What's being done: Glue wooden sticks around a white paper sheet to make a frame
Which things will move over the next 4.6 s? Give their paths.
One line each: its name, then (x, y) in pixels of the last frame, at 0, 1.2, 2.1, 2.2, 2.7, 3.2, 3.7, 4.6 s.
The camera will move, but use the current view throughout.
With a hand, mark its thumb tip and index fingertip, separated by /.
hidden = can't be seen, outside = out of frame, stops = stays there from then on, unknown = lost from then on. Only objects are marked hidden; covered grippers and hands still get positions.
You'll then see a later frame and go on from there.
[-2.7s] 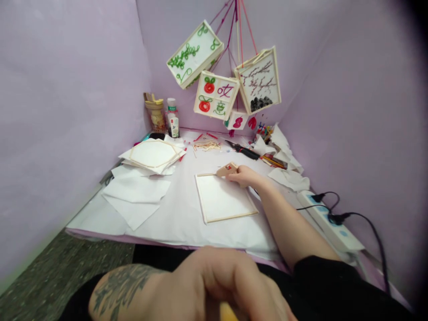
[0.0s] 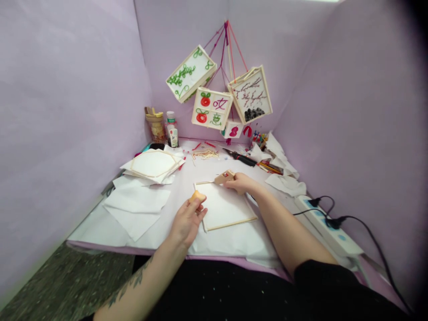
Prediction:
small tan hot glue gun: (224, 178) (226, 178) (230, 176) (235, 174) (235, 175) (221, 177) (216, 179) (215, 179)
right hand: (225, 185)/(227, 185) (226, 186)/(227, 185) (231, 184)/(233, 183) (235, 183)/(237, 183) (236, 183)/(238, 183) (222, 185)/(223, 186) (215, 186)/(219, 189) (215, 187)/(218, 189)

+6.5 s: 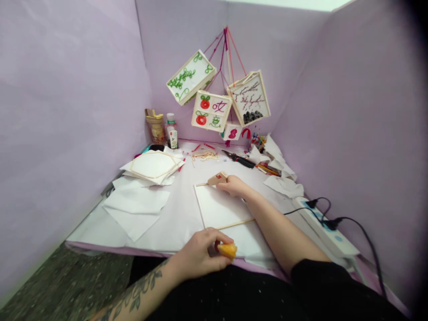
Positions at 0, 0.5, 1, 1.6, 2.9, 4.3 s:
yellow-orange piece of food: (227, 251) (227, 249) (227, 249) (228, 252) (218, 259) (222, 259)
left hand: (227, 262)/(230, 244) (227, 261)/(230, 243) (228, 261)/(230, 244) (228, 264)/(231, 246) (218, 276)/(219, 250) (223, 275)/(224, 253)

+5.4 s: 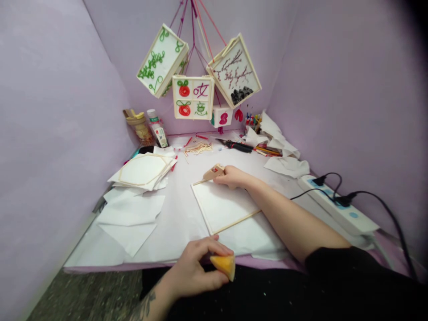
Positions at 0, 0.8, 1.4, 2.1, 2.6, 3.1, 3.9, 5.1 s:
loose white paper sheet: (128, 235) (128, 235) (128, 235) (128, 235) (128, 235) (128, 235) (127, 223) (124, 223)
left hand: (227, 284)/(226, 257) (228, 284)/(227, 257) (227, 284)/(227, 257) (219, 277)/(217, 251) unknown

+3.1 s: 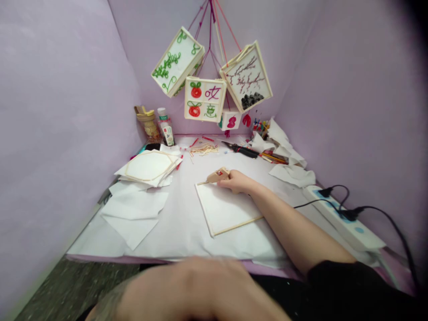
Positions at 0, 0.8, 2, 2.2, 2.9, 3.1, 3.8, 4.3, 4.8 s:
small tan hot glue gun: (217, 176) (217, 175) (217, 176) (219, 172) (208, 179) (208, 179) (206, 179) (207, 179) (210, 178)
loose white paper sheet: (130, 228) (131, 216) (129, 216) (128, 216) (127, 218) (112, 227) stops
left hand: outside/(233, 275) (154, 202)/(151, 205) (154, 206)/(151, 210) (156, 206)/(149, 210) (153, 205)/(154, 199) (186, 202)/(184, 205) (202, 204)/(203, 205) stops
right hand: (220, 185)/(222, 185) (218, 185)/(221, 186) (218, 186)/(220, 185) (220, 182)/(221, 181) (209, 188)/(208, 184) (209, 187)/(207, 184) (207, 186)/(206, 184) (208, 186)/(207, 183) (210, 185)/(211, 184)

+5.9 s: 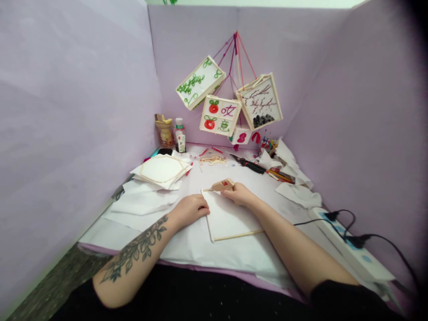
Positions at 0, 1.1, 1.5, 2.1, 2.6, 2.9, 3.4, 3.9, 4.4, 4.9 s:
right hand: (223, 192)/(223, 194) (221, 193)/(222, 195) (221, 193)/(221, 194) (219, 194)/(220, 195) (218, 195)/(217, 194) (218, 195)/(217, 194) (215, 195)/(214, 192) (215, 195)/(214, 192) (217, 196)/(218, 196) (217, 196)/(218, 196)

